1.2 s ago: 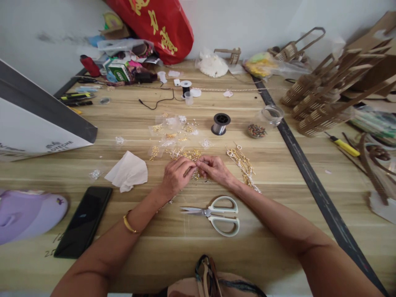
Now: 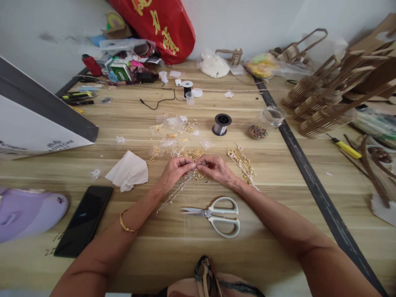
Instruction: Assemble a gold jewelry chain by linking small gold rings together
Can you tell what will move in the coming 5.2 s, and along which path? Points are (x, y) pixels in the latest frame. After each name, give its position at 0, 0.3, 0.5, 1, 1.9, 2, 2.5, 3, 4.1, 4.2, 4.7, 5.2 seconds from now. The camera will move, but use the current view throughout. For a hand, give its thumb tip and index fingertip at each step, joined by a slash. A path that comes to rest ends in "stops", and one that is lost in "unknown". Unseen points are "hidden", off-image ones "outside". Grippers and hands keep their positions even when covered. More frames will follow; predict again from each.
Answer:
thin beaded jewelry chain: (180, 187) (180, 187) (180, 188) (179, 188) (180, 187) (180, 189) (175, 194) (179, 187) stops

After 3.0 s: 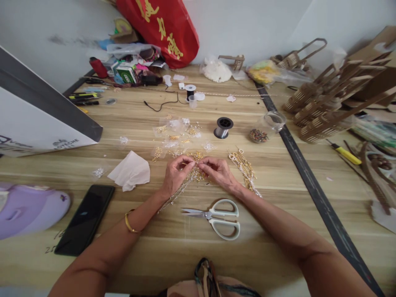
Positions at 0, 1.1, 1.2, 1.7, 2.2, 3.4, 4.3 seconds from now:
right hand: (200, 166)/(198, 167) (204, 164)/(204, 166) (204, 165)/(204, 167) (203, 166)/(205, 168) (204, 163)/(206, 166) stops

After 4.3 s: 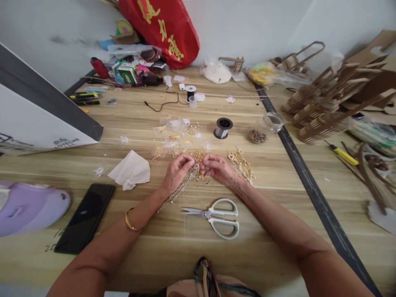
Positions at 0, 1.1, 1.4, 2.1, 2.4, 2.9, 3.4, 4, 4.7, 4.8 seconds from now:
white-handled scissors: (213, 215) (213, 215) (213, 215) (213, 215) (213, 215) (213, 215) (213, 215) (222, 221) (213, 204) (214, 204)
left hand: (195, 162)/(195, 164) (197, 165)/(196, 167) (198, 166)/(196, 168) (195, 163)/(194, 165) (191, 160)/(191, 162) (201, 170)/(201, 170) (198, 169)/(197, 169) stops
right hand: (205, 162)/(206, 164) (203, 164)/(205, 165) (204, 165)/(204, 167) (206, 161)/(206, 164) (206, 160)/(207, 163) (201, 164)/(200, 166) (213, 183)/(205, 173) (232, 234)/(215, 214) (216, 206)/(205, 201) (217, 203)/(204, 201)

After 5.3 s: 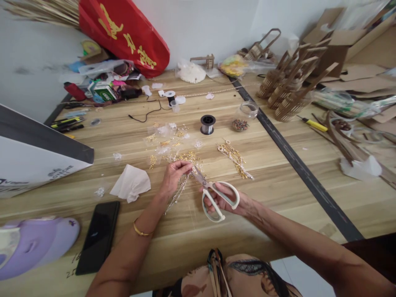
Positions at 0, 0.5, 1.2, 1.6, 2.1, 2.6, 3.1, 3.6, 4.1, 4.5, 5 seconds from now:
white-handled scissors: (212, 192) (210, 189) (209, 187) (210, 184) (210, 183) (210, 183) (211, 183) (210, 183) (211, 184) (217, 187) (222, 208)
thin beaded jewelry chain: (180, 189) (180, 189) (180, 189) (180, 188) (180, 187) (180, 188) (180, 188) (180, 188) (180, 189) (179, 190) (177, 198)
left hand: (193, 166)/(192, 166) (194, 166)/(193, 165) (194, 166)/(193, 165) (193, 165)/(191, 165) (192, 165)/(190, 165) (193, 166)/(190, 166) (193, 166)/(189, 167) (193, 167)/(190, 167) (194, 169)/(192, 169) (196, 170)/(193, 170) (201, 172)/(200, 172)
right hand: (215, 184)/(202, 193) (212, 178)/(201, 189) (207, 179)/(201, 188) (206, 182)/(201, 188) (206, 181)/(202, 186) (207, 180)/(205, 186) (207, 180)/(205, 187) (206, 182)/(203, 187) (206, 184)/(206, 188) (213, 192)/(216, 195) (227, 212)/(215, 204)

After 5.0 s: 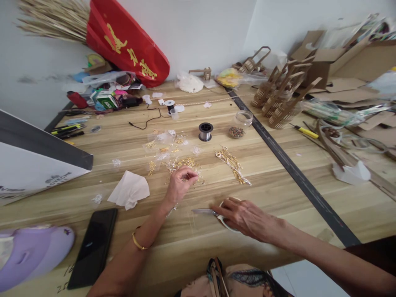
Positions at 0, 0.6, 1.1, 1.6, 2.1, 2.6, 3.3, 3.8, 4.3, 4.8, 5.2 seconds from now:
thin beaded jewelry chain: (176, 205) hidden hidden (178, 196) (176, 200) (185, 186) (193, 184) stops
left hand: (199, 178)/(198, 178) (206, 185)/(207, 189) (207, 189)/(207, 192) (185, 170)/(188, 165) (186, 188)/(181, 190) (180, 192)/(178, 193) (179, 188)/(180, 187) (175, 191)/(176, 190) (173, 192)/(172, 193) (170, 192)/(171, 191) (170, 191)/(168, 191)
right hand: (226, 218)/(213, 210) (210, 188)/(205, 186) (215, 167)/(213, 171) (213, 182)/(214, 184) (197, 178)/(200, 172) (201, 172)/(201, 174) (211, 178)/(210, 178) (217, 178)/(219, 178) stops

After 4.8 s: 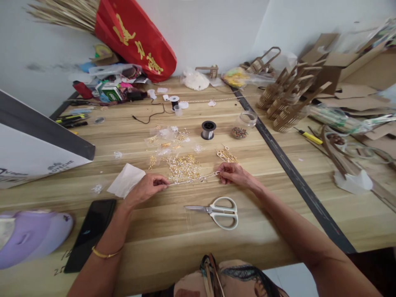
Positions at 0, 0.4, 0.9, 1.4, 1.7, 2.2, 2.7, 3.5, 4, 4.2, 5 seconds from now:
thin beaded jewelry chain: (192, 181) (192, 181) (192, 172) (205, 174) (213, 178) (207, 186) (207, 168) (222, 150) (236, 149) (240, 148) (241, 145)
left hand: (169, 187)/(169, 186) (169, 186)/(167, 186) (168, 166)/(166, 166) (204, 158)/(204, 155) (213, 164)/(217, 155) (206, 162)/(210, 146) (203, 155)/(210, 150) (217, 186)/(217, 181) (212, 168)/(214, 164) (214, 170)/(214, 163) (220, 175)/(218, 169)
right hand: (217, 175)/(219, 176) (217, 175)/(219, 176) (217, 179)/(219, 178) (218, 184)/(219, 179) (214, 180)/(209, 164) (208, 166)/(208, 168) (212, 149)/(212, 147) (239, 116)/(237, 116) (267, 117)/(263, 120) (281, 116)/(274, 119) (275, 118)/(268, 110)

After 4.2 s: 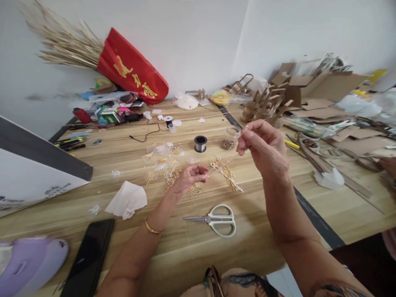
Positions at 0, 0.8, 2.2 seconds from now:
right hand: (247, 132)/(246, 134) (245, 134)/(241, 128) (247, 133)/(241, 126)

